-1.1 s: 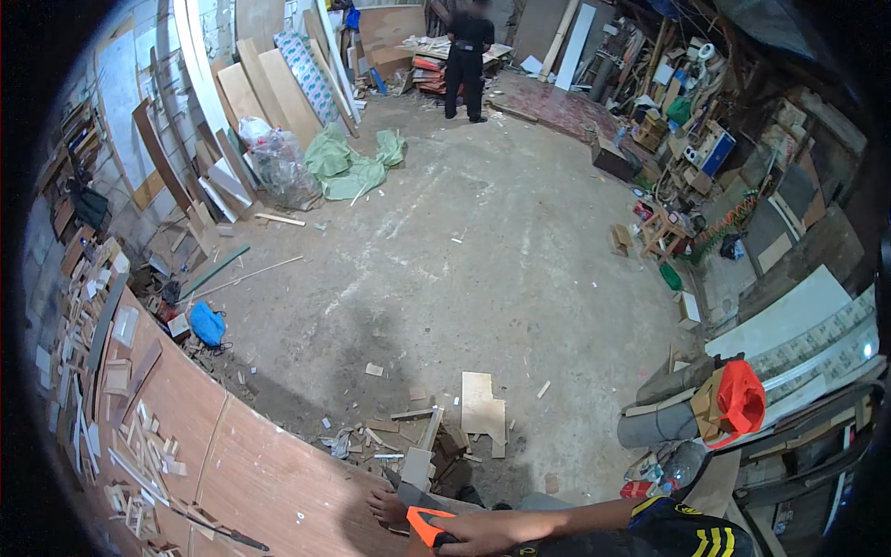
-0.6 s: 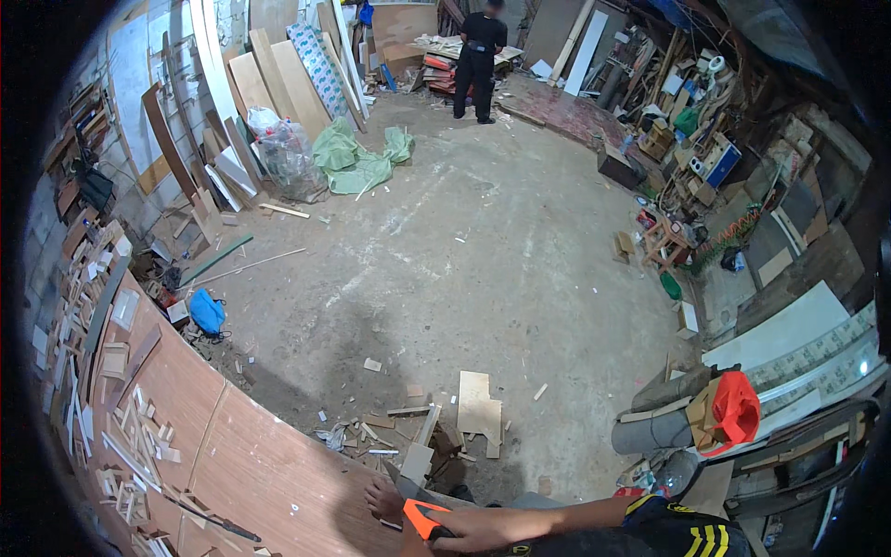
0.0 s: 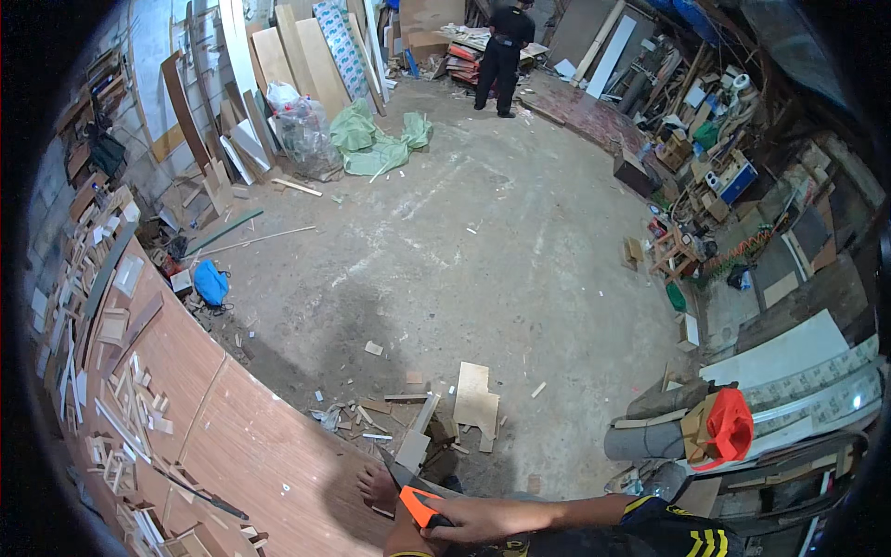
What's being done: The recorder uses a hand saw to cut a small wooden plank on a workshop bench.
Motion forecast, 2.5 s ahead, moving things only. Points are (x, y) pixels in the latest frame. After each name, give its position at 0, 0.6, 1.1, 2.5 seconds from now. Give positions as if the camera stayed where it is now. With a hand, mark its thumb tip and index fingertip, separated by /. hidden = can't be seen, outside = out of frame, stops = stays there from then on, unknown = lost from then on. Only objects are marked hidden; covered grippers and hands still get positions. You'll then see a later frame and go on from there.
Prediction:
hand saw with orange handle: (412, 499) (424, 495) (439, 495) (452, 495)
left hand: (369, 464)/(366, 471) (391, 466)/(381, 467) (389, 461)/(381, 465) (385, 468)/(385, 471)
right hand: (428, 532)/(424, 515) (457, 532)/(438, 511) (473, 534)/(460, 512) (486, 530)/(479, 523)

